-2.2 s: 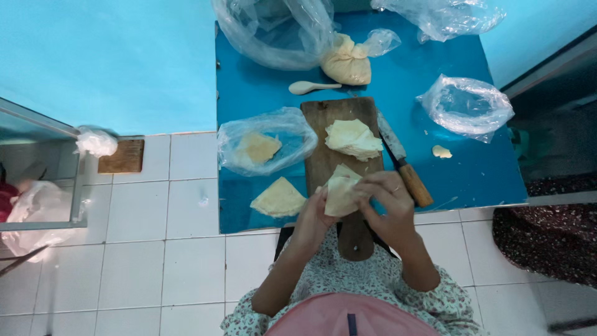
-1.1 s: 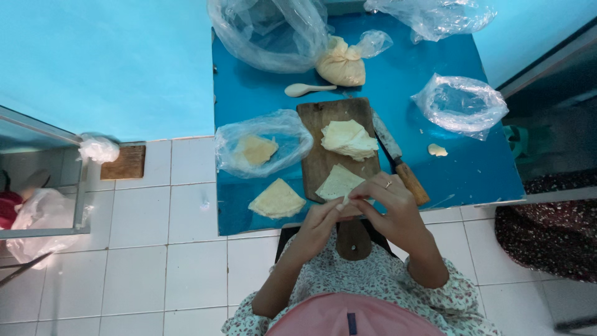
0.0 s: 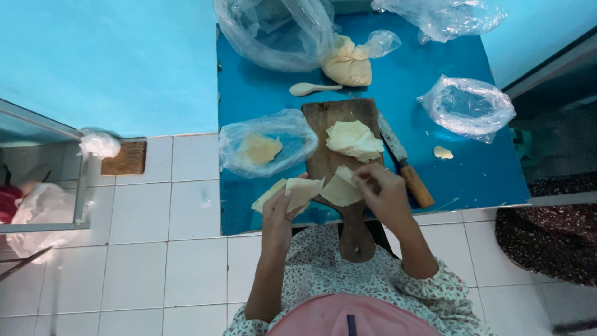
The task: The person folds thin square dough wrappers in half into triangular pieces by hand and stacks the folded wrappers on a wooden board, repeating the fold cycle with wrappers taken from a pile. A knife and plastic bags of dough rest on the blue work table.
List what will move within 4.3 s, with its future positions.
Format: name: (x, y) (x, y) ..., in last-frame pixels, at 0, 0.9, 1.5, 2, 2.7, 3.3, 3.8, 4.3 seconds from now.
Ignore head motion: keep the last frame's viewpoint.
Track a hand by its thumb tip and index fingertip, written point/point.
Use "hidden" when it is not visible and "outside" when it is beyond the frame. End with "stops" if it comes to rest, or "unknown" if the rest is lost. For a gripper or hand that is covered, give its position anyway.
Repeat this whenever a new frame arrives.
thin pale dough wrapper: (302, 191) (302, 191) (309, 193) (305, 193) (304, 193) (305, 193) (344, 190) (346, 186)
left hand: (287, 190)/(301, 177) (289, 192)/(300, 178) (297, 193)/(300, 187) (293, 192)/(293, 186) (292, 192)/(293, 185) (294, 192)/(295, 187) (339, 181)/(339, 178) (335, 179)/(329, 175)
right hand: (358, 182)/(361, 178) (351, 196)/(351, 183) (349, 174)/(352, 168) (349, 171)/(352, 170) (347, 172)/(350, 170) (347, 182)/(348, 174) (354, 197)/(355, 182) (350, 177)/(352, 167)

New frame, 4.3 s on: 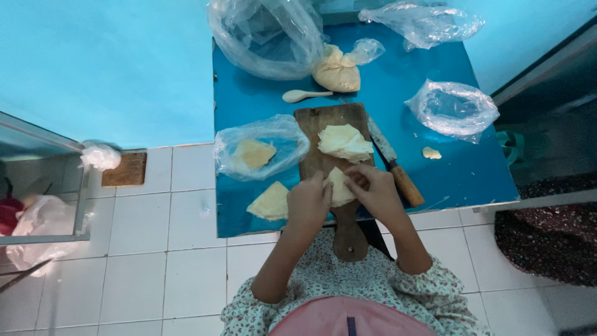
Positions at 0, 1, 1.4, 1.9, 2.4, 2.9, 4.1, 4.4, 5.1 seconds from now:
fan-shaped stack of dough wrappers: (270, 203) (282, 201) (310, 200) (348, 202) (355, 200) (357, 201) (364, 190) (357, 197) (341, 185)
left hand: (331, 184)/(325, 180) (278, 203)/(267, 193) (312, 203)/(303, 193) (336, 202)/(334, 197) (342, 200)/(341, 195) (336, 200)/(339, 195) (342, 205)/(340, 199) (335, 202)/(331, 192) (330, 182)/(324, 169)
right hand: (346, 181)/(348, 172) (328, 195)/(330, 188) (316, 209)/(316, 197) (349, 207)/(349, 202) (354, 205)/(354, 202) (361, 200)/(359, 196) (350, 208)/(354, 202) (358, 210)/(356, 193) (345, 182)/(348, 168)

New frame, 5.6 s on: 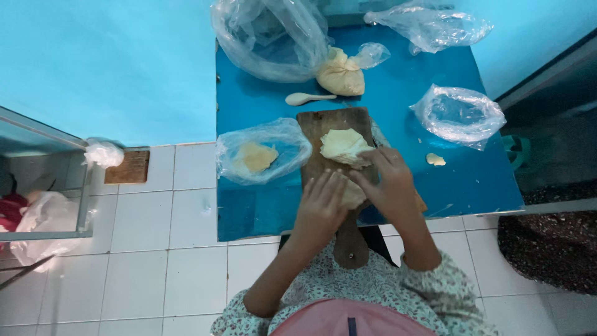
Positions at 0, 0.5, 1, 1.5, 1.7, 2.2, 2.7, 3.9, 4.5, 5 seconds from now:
small bunch of dough wrappers: hidden (346, 146) (360, 155) (358, 172) (340, 180) (340, 183) (351, 195) (345, 204) (335, 192) (332, 196)
left hand: (346, 204)/(340, 179) (355, 215)/(347, 184) (331, 175)/(341, 157) (328, 183)/(335, 174) (324, 189)/(339, 180) (335, 196)/(345, 207) (351, 207)/(356, 186) (328, 202)/(340, 197) (331, 202)/(341, 201) (338, 206)/(341, 199)
right hand: (351, 174)/(360, 157) (349, 136)/(352, 131) (373, 150)/(371, 146) (400, 165)/(396, 166) (363, 179)/(368, 176) (345, 198)/(349, 189) (352, 205)/(359, 198) (373, 201)/(371, 198) (347, 200)/(352, 194) (344, 203)/(345, 199)

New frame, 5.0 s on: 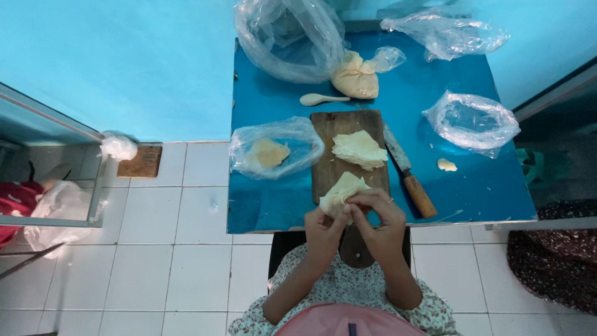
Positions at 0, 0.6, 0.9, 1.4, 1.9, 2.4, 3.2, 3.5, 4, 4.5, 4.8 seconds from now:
small bunch of dough wrappers: (340, 198) (358, 191) (339, 196) (343, 198) (347, 203) (348, 197) (338, 199) (339, 203) (343, 203) (344, 204) (349, 196)
left hand: (346, 208)/(349, 201) (311, 194)/(321, 197) (329, 206)/(338, 214) (336, 206)/(345, 201) (351, 211)/(352, 195) (321, 198)/(329, 196) (332, 214)/(345, 209) (335, 215)/(345, 209) (342, 213)/(350, 200) (342, 209)/(349, 208) (317, 201)/(329, 200)
right hand: (352, 205)/(354, 201) (419, 189)/(414, 182) (351, 205)/(356, 197) (359, 201)/(365, 198) (354, 210)/(358, 203) (392, 197)/(389, 192) (341, 205)/(351, 195) (349, 203)/(355, 197) (351, 204)/(357, 198) (359, 205)/(358, 203) (392, 192)/(383, 186)

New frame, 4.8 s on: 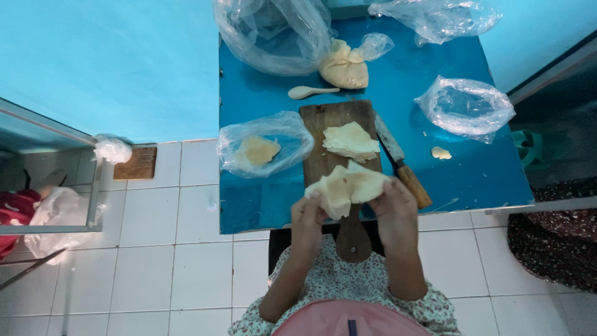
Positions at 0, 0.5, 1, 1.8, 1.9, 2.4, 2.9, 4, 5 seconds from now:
small bunch of dough wrappers: (345, 189) (332, 191) (341, 193) (339, 193) (334, 191) (346, 191) (348, 189) (342, 200) (353, 228)
left hand: (313, 195)/(326, 193) (328, 211)/(330, 199) (343, 216)/(341, 185) (324, 198)/(340, 200) (327, 212)/(343, 194) (373, 243)/(337, 177) (309, 190)/(317, 170) (329, 206)/(336, 193) (305, 198)/(335, 190)
right hand: (388, 182)/(378, 177) (335, 206)/(341, 198) (343, 207)/(349, 198) (356, 199)/(360, 193) (338, 207)/(345, 198) (352, 205)/(354, 196) (394, 188)/(390, 183) (354, 206)/(361, 190) (362, 222)/(371, 213)

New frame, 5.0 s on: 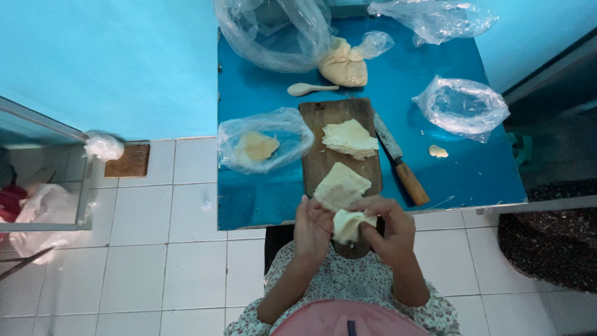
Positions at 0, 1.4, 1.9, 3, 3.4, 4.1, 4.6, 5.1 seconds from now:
small bunch of dough wrappers: (351, 225) (343, 182) (352, 182) stops
ragged bunch of dough wrappers: hidden (351, 136) (345, 135) (369, 130) (383, 127) (400, 145) (400, 152) (396, 157)
left hand: (302, 196)/(332, 189) (333, 192)/(327, 175) (348, 197)/(342, 181) (348, 166)/(342, 145) (354, 143)/(347, 136) (345, 173)/(345, 158) (330, 179)/(332, 167) (332, 185)/(332, 172)
right hand: (359, 220)/(368, 211) (354, 182)/(358, 160) (355, 150)/(356, 138) (389, 124)/(383, 124) (404, 125)/(396, 122) (423, 146)/(418, 145) (423, 154)/(417, 153) (418, 159)/(413, 156)

